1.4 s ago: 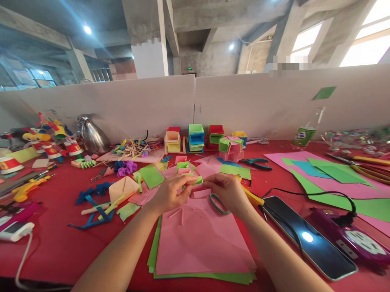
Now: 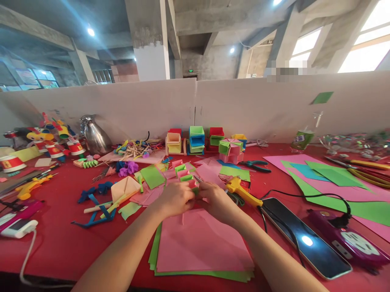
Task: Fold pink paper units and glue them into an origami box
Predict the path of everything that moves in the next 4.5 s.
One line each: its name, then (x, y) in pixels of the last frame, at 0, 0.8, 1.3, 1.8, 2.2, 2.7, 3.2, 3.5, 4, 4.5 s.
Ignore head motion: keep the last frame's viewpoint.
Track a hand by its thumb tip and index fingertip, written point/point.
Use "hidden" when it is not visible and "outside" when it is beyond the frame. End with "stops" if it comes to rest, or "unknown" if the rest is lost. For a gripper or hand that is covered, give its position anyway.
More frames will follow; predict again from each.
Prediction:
pink and green folded origami ring: (188, 180) (189, 179) (188, 177) (195, 172) (195, 172) (194, 170) (193, 170) (192, 179) (194, 178) (196, 174)
left hand: (193, 199)/(190, 205) (196, 190)/(196, 189) (170, 169)/(168, 161) (169, 168)/(183, 175) (159, 162)/(171, 173) (168, 166)/(172, 166) (167, 166)/(167, 164) (175, 177)/(175, 159) (185, 176)/(176, 168) (188, 180)/(188, 175)
right hand: (195, 200)/(196, 205) (197, 195)/(198, 199) (203, 185)/(201, 189) (220, 171)/(218, 170) (223, 169)/(224, 169) (217, 173)/(219, 168) (217, 171)/(218, 171) (207, 185)/(205, 183) (209, 185)/(209, 183) (207, 181)/(209, 181)

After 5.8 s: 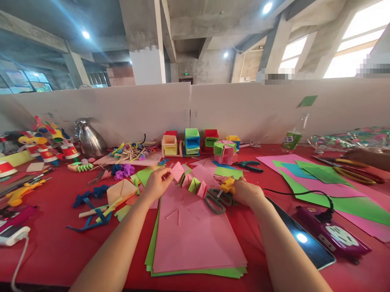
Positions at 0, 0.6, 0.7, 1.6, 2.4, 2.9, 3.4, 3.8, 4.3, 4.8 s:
pink and green folded origami ring: (190, 182) (181, 175) (181, 175) (182, 175) (186, 180) (186, 180) (184, 179) (183, 179) (182, 178) (179, 180)
yellow hot glue gun: (230, 187) (196, 183) (195, 184) (194, 186) (199, 182) (200, 181) (220, 177) (224, 193) (242, 203) (242, 203)
left hand: (174, 176)/(176, 174) (175, 174)/(177, 174) (175, 174)/(177, 175) (177, 174)/(178, 176) (174, 175)/(178, 177) (174, 173)/(175, 177) (165, 168)/(167, 169) (165, 168)/(167, 169) (167, 170)/(169, 170) (169, 170)/(170, 169)
right hand: (230, 186)/(232, 183) (194, 190)/(195, 192) (193, 192)/(194, 195) (194, 192)/(200, 196) (200, 188)/(205, 194) (199, 186)/(204, 190) (227, 187)/(227, 180) (222, 187)/(220, 181) (194, 186)/(193, 181) (198, 189)/(193, 192)

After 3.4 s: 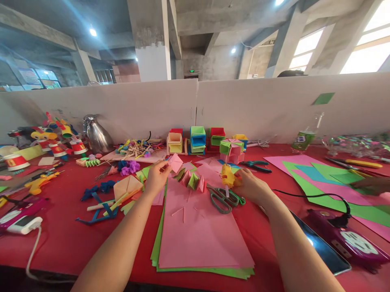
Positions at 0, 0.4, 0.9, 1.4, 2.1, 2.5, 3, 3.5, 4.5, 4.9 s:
pink and green folded origami ring: (190, 178) (189, 178) (188, 176) (186, 178) (194, 187) (194, 185) (197, 190) (195, 193) (200, 199) (202, 201)
yellow hot glue gun: (229, 176) (232, 193) (250, 204) stops
left hand: (171, 166)/(173, 167) (171, 166)/(173, 167) (173, 167)/(175, 167) (175, 167)/(176, 167) (182, 178)/(181, 180) (186, 177)/(185, 181) (189, 179)/(193, 181) (182, 174)/(183, 181) (193, 183)/(197, 186) (194, 186)/(200, 187)
right hand: (234, 187)/(234, 180) (229, 187)/(226, 180) (199, 185)/(198, 180) (204, 188)/(199, 190) (205, 190)/(202, 186) (205, 184)/(200, 184) (205, 184)/(204, 185) (206, 186)/(207, 189) (205, 184)/(208, 181) (206, 185)/(205, 181)

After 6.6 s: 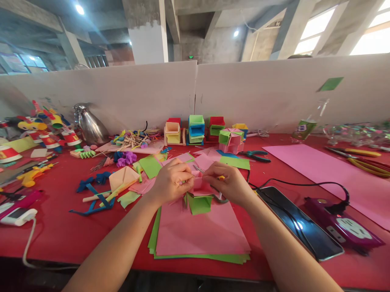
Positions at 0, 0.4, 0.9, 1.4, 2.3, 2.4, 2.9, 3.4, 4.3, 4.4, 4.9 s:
pink and green folded origami ring: (199, 191) (195, 188) (197, 183) (198, 178) (195, 163) (193, 164) (191, 166) (194, 161) (199, 162) stops
right hand: (205, 176)/(204, 181) (201, 178)/(198, 180) (201, 176)/(198, 180) (205, 174)/(199, 178) (212, 165)/(209, 166) (209, 166)/(207, 168) (213, 172)/(208, 173) (214, 169)/(209, 167) (219, 171)/(212, 171) stops

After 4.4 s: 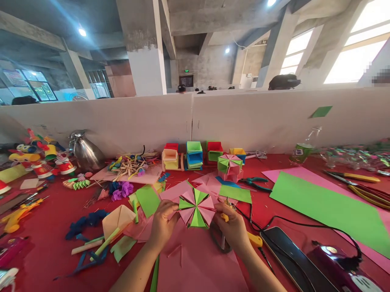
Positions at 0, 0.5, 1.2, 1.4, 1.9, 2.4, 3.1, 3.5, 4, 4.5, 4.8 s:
pink and green folded origami ring: (196, 207) (195, 206) (231, 157) (230, 157) (232, 155) (235, 154) stops
yellow hot glue gun: (251, 238) (251, 238) (251, 238) (251, 238) (251, 238) (251, 238) (251, 238) (228, 221) (247, 206) (232, 198) (235, 204)
left hand: (178, 212)/(184, 209) (178, 213)/(184, 214) (181, 208)/(180, 202) (182, 208)/(181, 203) (182, 209)/(182, 205) (182, 210)/(182, 206) (187, 221)/(182, 202) (194, 243)/(187, 211) (179, 248)/(184, 216) (171, 247)/(179, 219) (174, 250)/(178, 219)
right hand: (216, 215)/(209, 211) (216, 213)/(210, 211) (241, 160)/(242, 158) (243, 154)/(245, 151) (245, 155)/(247, 153) (241, 165)/(243, 164) (229, 194)/(231, 191) (236, 234)/(231, 220) (248, 214)/(249, 201) (231, 201)/(234, 195) (265, 233)/(273, 221)

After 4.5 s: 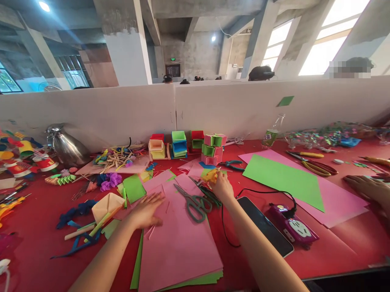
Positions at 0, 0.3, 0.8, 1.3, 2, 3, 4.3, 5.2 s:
gray-green scissors: (193, 204) (193, 204) (193, 204) (193, 204) (191, 198) (207, 182) (191, 179) (191, 179)
black smartphone: (266, 226) (266, 226) (256, 226) (251, 222) stops
left hand: (160, 222)/(166, 199) (162, 224)/(165, 199) (164, 225)/(166, 200) (164, 225)/(164, 199) (170, 237)/(168, 208) unknown
right hand: (211, 180)/(214, 175) (235, 201)/(242, 192) (256, 230)/(259, 213) (245, 222)/(259, 210) (194, 203)/(196, 198) (208, 180)/(210, 178) (186, 161)/(184, 162) (167, 175)/(169, 170)

